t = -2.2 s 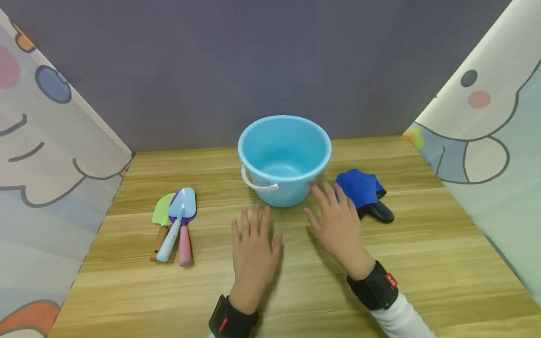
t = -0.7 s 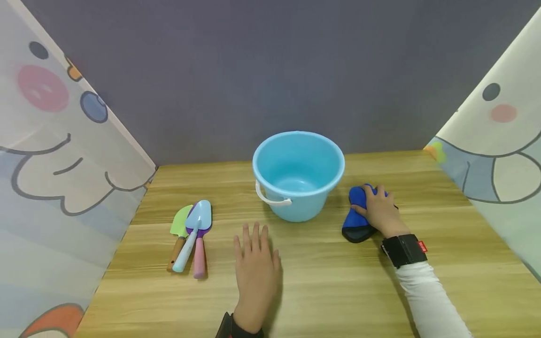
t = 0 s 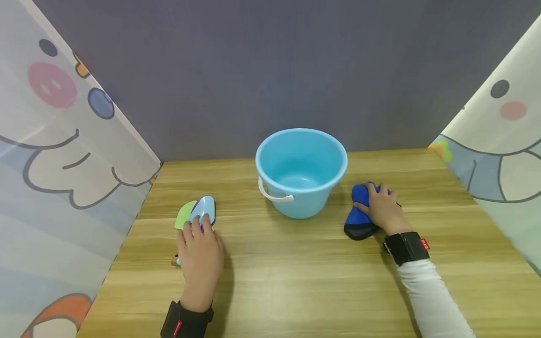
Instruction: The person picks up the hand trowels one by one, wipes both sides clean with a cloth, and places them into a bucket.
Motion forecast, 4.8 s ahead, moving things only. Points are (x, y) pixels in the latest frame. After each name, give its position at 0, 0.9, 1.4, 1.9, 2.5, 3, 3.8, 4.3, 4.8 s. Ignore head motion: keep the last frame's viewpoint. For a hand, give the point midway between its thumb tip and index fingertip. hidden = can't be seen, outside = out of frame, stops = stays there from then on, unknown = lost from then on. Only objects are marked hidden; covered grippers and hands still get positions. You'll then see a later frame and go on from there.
light blue hand trowel: (200, 221) (200, 225) (198, 217) (197, 195) (240, 170) (265, 159) (272, 164) stops
blue cloth with black edge: (366, 208) (366, 208) (366, 208) (366, 208) (366, 208) (358, 209) (348, 207) (351, 197) (348, 155)
left hand: (204, 227) (187, 241) (186, 232) (187, 213) (231, 184) (254, 172) (261, 180) stops
right hand: (365, 194) (365, 195) (365, 196) (365, 196) (364, 196) (361, 199) (355, 198) (363, 186) (381, 142)

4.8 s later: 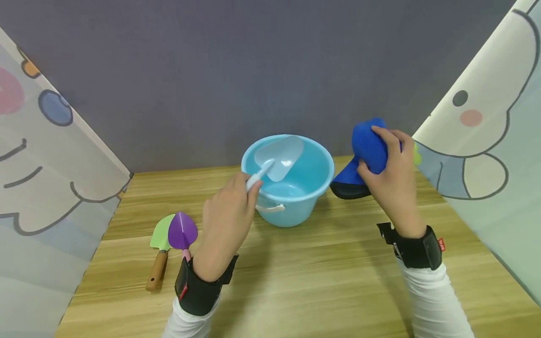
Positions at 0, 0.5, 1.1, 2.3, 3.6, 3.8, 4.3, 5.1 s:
light blue hand trowel: (265, 170) (269, 171) (267, 180) (269, 186) (270, 186) (271, 187) (272, 185) (276, 183)
blue cloth with black edge: (365, 158) (329, 159) (292, 172) (295, 174) (298, 173) (298, 174) (300, 173) (304, 173)
left hand: (251, 186) (256, 187) (262, 188) (267, 187) (268, 188) (269, 188) stops
right hand: (372, 144) (325, 156) (277, 181) (277, 184) (280, 183) (281, 183) (283, 180) (289, 177)

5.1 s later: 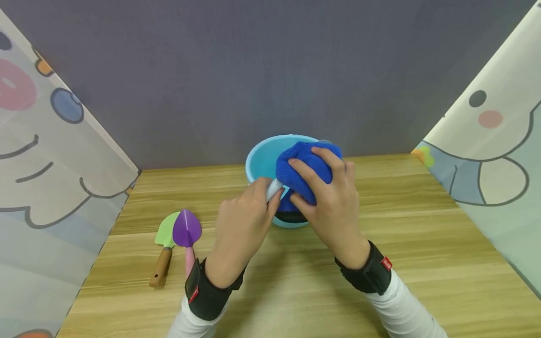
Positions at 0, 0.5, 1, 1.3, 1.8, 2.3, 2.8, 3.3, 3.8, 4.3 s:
light blue hand trowel: (277, 185) (281, 182) (284, 179) (287, 178) (290, 176) (291, 176) (287, 175) (286, 174) (281, 174) (271, 172)
blue cloth with black edge: (306, 175) (310, 174) (315, 173) (318, 172) (330, 168) (337, 164) (345, 161) (361, 154) stops
left hand: (274, 190) (275, 191) (277, 191) (276, 192) (278, 192) (278, 192) (273, 192) (271, 192) (269, 189) (258, 186)
right hand: (291, 179) (296, 176) (301, 174) (304, 172) (316, 164) (324, 160) (333, 154) (354, 144) (358, 143) (365, 139)

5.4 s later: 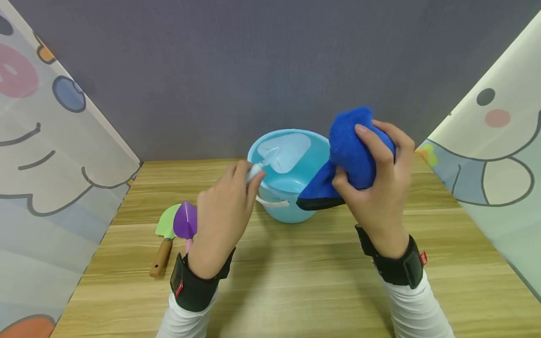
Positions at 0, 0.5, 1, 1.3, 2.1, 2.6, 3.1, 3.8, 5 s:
light blue hand trowel: (265, 162) (272, 170) (269, 183) (270, 184) (280, 177) (280, 177) (281, 176) (274, 182) (278, 180)
blue cloth with black edge: (353, 156) (326, 171) (298, 190) (297, 188) (294, 184) (294, 177) (295, 176) (300, 176) (305, 175)
left hand: (254, 175) (261, 179) (269, 187) (270, 188) (264, 191) (260, 189) (260, 188) (268, 185) (274, 183)
right hand: (355, 146) (322, 172) (301, 188) (297, 183) (278, 193) (273, 195) (276, 194) (284, 190) (291, 186)

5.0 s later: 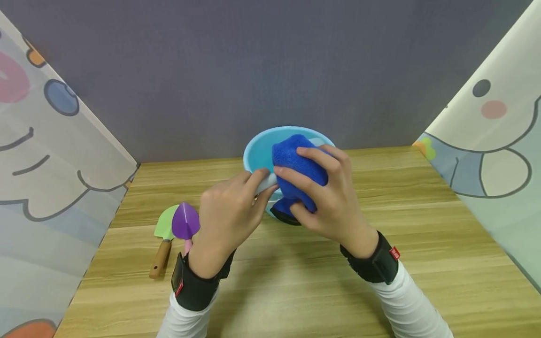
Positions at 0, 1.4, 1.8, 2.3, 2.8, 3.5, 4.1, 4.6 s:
blue cloth with black edge: (300, 174) (307, 172) (313, 170) (317, 168) (322, 166) (325, 163) (329, 160) (334, 158)
right hand: (287, 184) (296, 180) (303, 174) (308, 170) (313, 166) (316, 163) (321, 159) (327, 154)

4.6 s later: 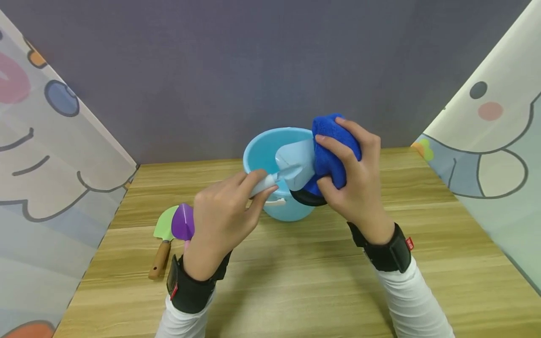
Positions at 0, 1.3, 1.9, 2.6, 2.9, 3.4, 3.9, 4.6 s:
light blue hand trowel: (281, 175) (273, 171) (266, 162) (263, 161) (261, 161) (270, 175) (262, 184) (261, 185)
blue cloth with black edge: (334, 158) (344, 153) (344, 153) (332, 165) (302, 180) (296, 179) (286, 180) (285, 183)
left hand: (269, 183) (261, 178) (252, 170) (249, 169) (250, 169) (265, 182) (258, 185) (260, 189)
right hand: (326, 154) (338, 146) (338, 147) (323, 170) (292, 191) (285, 190) (273, 194) (275, 186)

